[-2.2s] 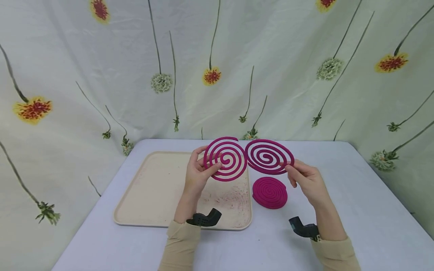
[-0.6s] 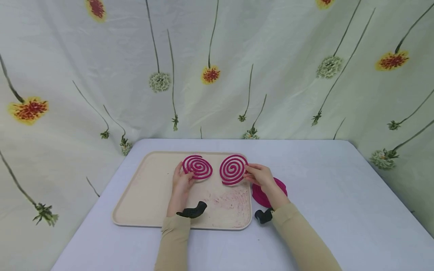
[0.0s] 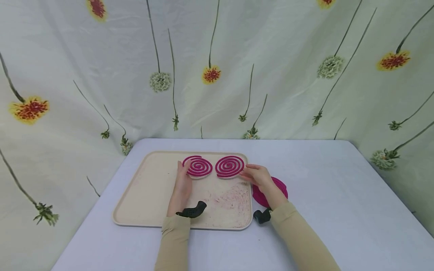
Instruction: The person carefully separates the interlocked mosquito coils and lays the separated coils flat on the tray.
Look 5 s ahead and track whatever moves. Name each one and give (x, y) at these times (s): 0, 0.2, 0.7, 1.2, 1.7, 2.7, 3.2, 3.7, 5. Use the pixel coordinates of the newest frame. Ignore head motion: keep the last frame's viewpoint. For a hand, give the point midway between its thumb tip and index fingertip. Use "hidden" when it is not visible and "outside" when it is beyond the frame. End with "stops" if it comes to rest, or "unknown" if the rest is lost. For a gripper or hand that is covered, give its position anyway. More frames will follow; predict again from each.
magenta spiral mosquito coil: (267, 193) (267, 193) (267, 193) (267, 193) (267, 193) (271, 193) (268, 189) (255, 175) (253, 176)
magenta spiral mosquito coil: (267, 193) (267, 193) (267, 193) (267, 193) (267, 193) (271, 193) (268, 189) (256, 175) (254, 176)
left hand: (176, 161) (174, 158) (180, 156) (227, 164) (247, 177) (256, 184) (254, 182) (243, 169) (241, 171)
right hand: (236, 166) (236, 168) (254, 165) (270, 171) (273, 177) (270, 180) (263, 174) (250, 168) (248, 171)

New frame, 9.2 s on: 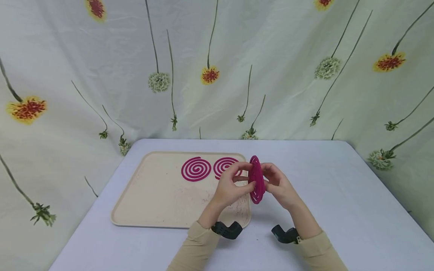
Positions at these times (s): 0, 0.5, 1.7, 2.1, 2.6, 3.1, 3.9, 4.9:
magenta spiral mosquito coil: (256, 180) (256, 181) (254, 182) (249, 178) (249, 180) (247, 179) (239, 196) (238, 186)
magenta spiral mosquito coil: (258, 180) (259, 181) (262, 179) (266, 175) (264, 177) (264, 175) (266, 190) (265, 192)
left hand: (245, 174) (246, 174) (245, 172) (239, 168) (241, 169) (233, 168) (229, 187) (228, 176)
right hand: (250, 175) (250, 175) (250, 172) (254, 167) (253, 168) (260, 166) (260, 184) (260, 186)

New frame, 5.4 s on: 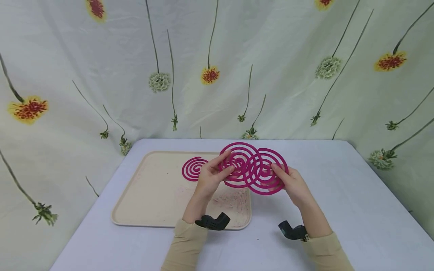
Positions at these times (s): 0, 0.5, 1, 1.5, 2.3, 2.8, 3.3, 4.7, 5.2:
magenta spiral mosquito coil: (239, 164) (244, 168) (242, 169) (245, 152) (247, 175) (245, 157) (243, 181) (244, 174) (242, 158)
magenta spiral mosquito coil: (266, 171) (271, 169) (267, 171) (271, 158) (267, 189) (267, 169) (264, 196) (265, 191) (267, 170)
left hand: (224, 158) (228, 173) (226, 171) (234, 164) (230, 173) (229, 162) (231, 176) (227, 167) (226, 163)
right hand: (261, 167) (265, 166) (262, 169) (266, 157) (261, 178) (266, 161) (259, 187) (266, 180) (271, 162)

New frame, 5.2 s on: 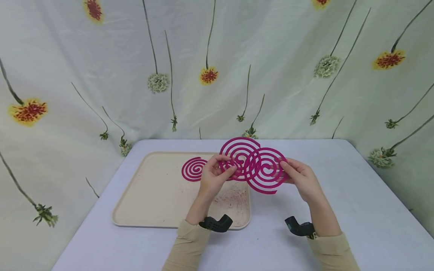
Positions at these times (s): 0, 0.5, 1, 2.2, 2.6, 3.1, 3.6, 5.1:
magenta spiral mosquito coil: (241, 158) (242, 156) (246, 171) (238, 168) (239, 171) (239, 173) (239, 172) (198, 175)
magenta spiral mosquito coil: (266, 169) (263, 158) (267, 177) (264, 175) (265, 172) (263, 174) (263, 173) (235, 184)
left hand: (224, 163) (233, 169) (230, 169) (221, 165) (219, 162) (220, 161) (219, 161) (179, 164)
right hand: (270, 162) (268, 157) (265, 173) (260, 170) (263, 166) (260, 171) (260, 169) (243, 177)

